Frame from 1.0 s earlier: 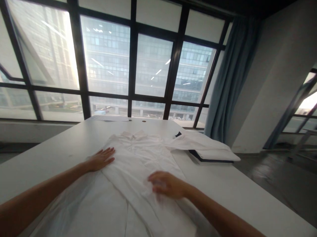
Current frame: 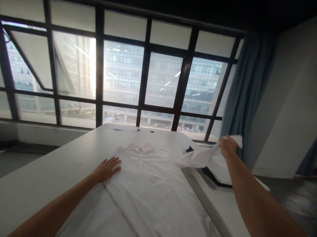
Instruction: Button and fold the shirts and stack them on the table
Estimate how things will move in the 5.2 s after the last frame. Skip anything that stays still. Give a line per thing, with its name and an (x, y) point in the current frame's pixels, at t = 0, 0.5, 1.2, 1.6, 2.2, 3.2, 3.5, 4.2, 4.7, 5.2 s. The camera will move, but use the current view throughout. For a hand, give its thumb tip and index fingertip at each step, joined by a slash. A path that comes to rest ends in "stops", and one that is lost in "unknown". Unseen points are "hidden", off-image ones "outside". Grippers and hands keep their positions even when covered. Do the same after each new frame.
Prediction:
white button-up shirt: (141, 191) (123, 226) (123, 232) (132, 225) (139, 210) (142, 186) (141, 181) (143, 178) (143, 188) (141, 190)
left hand: (119, 167)/(121, 160) (105, 199)/(106, 210) (92, 225)/(100, 203) outside/(126, 221) (130, 210)/(137, 197) (132, 153)/(131, 148) (130, 160)/(129, 154) (143, 182)/(144, 172) (139, 214)/(143, 195) (91, 201)/(80, 201)

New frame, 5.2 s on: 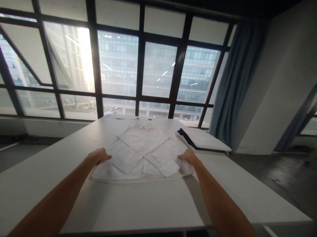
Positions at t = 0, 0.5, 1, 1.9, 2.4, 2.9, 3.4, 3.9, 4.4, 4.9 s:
white button-up shirt: (143, 153) (152, 153) (151, 153) (144, 153) (145, 151) (145, 153) (144, 158) (145, 158) stops
left hand: (110, 157)/(103, 159) (134, 162)/(138, 156) (142, 158)/(143, 161) (138, 170)/(141, 158) (140, 179)/(139, 175) (140, 166)/(141, 168) (137, 160)/(139, 154) (137, 148)/(138, 144) (139, 137)/(139, 134) (140, 133)/(139, 130)
right hand: (179, 156)/(184, 154) (178, 157)/(178, 157) (175, 153)/(173, 152) (147, 160)/(144, 153) (157, 179)/(155, 172) (154, 163)/(154, 161) (152, 170)/(148, 158) (149, 151)/(149, 147) (153, 138)/(153, 135) (150, 134)/(152, 131)

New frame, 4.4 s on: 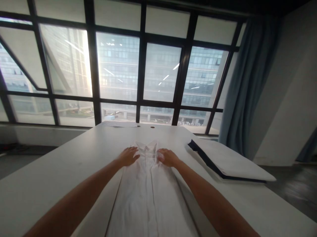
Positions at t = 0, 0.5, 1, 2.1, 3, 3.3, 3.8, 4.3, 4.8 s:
white button-up shirt: (150, 190) (148, 180) (149, 179) (152, 188) hidden (147, 201) (147, 189) (149, 206) (147, 207)
left hand: (139, 157)/(139, 152) (140, 149)/(139, 145) (144, 165)/(142, 156) (148, 191)/(149, 177) (109, 221)/(112, 224) (118, 164)/(120, 168) (127, 156)/(125, 160) (145, 192)/(146, 180) (129, 201)/(127, 190)
right hand: (157, 159)/(157, 153) (153, 150)/(155, 146) (152, 161)/(156, 155) (158, 179)/(157, 172) (197, 215)/(190, 204) (170, 161)/(171, 167) (166, 164)/(167, 167) (149, 190)/(150, 175) (159, 203)/(160, 185)

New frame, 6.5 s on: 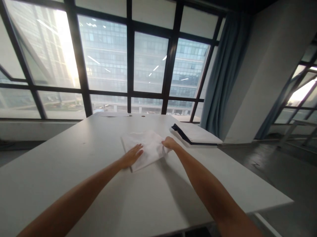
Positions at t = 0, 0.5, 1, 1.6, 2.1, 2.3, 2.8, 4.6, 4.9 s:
white button-up shirt: (145, 149) (181, 119) (187, 124) (196, 131) (196, 131) (196, 131) (196, 131) (150, 170) (141, 175)
left hand: (141, 152)/(142, 148) (142, 150)/(142, 147) (142, 150)/(142, 147) (134, 145)/(132, 141) (133, 148)/(131, 143) (133, 149)/(133, 144) (136, 148)/(135, 154) (139, 159)/(139, 157) (106, 139)/(106, 137)

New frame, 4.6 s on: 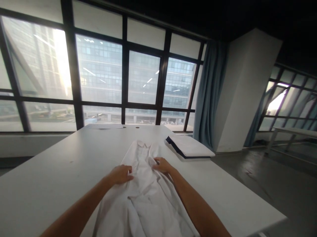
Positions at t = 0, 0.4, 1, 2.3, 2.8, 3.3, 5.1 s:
white button-up shirt: (144, 191) (134, 198) (130, 199) (126, 189) (130, 186) (128, 176) (130, 181)
left hand: (132, 178)/(132, 176) (97, 157)/(97, 154) (109, 178)/(106, 181) (113, 168)/(114, 161) unknown
right hand: (153, 168)/(152, 162) (158, 159)/(156, 151) (145, 170)/(147, 172) (140, 167)/(139, 161) (133, 144)/(136, 151) (135, 145)/(135, 145) (127, 159)/(130, 159)

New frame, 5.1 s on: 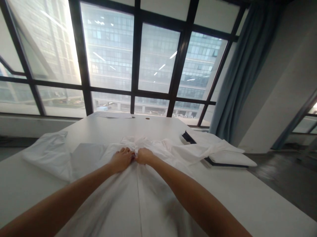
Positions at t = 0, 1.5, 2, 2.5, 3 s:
white button-up shirt: (138, 188) (139, 187) (139, 186) (135, 189) (139, 195)
left hand: (131, 156)/(134, 153) (136, 150)/(137, 153) (127, 145)/(128, 147) (139, 163)/(137, 160) (139, 180)/(138, 180)
right hand: (136, 158)/(139, 158) (141, 150)/(141, 153) (143, 145)/(144, 148) (143, 162)/(145, 162) (143, 178)/(147, 179)

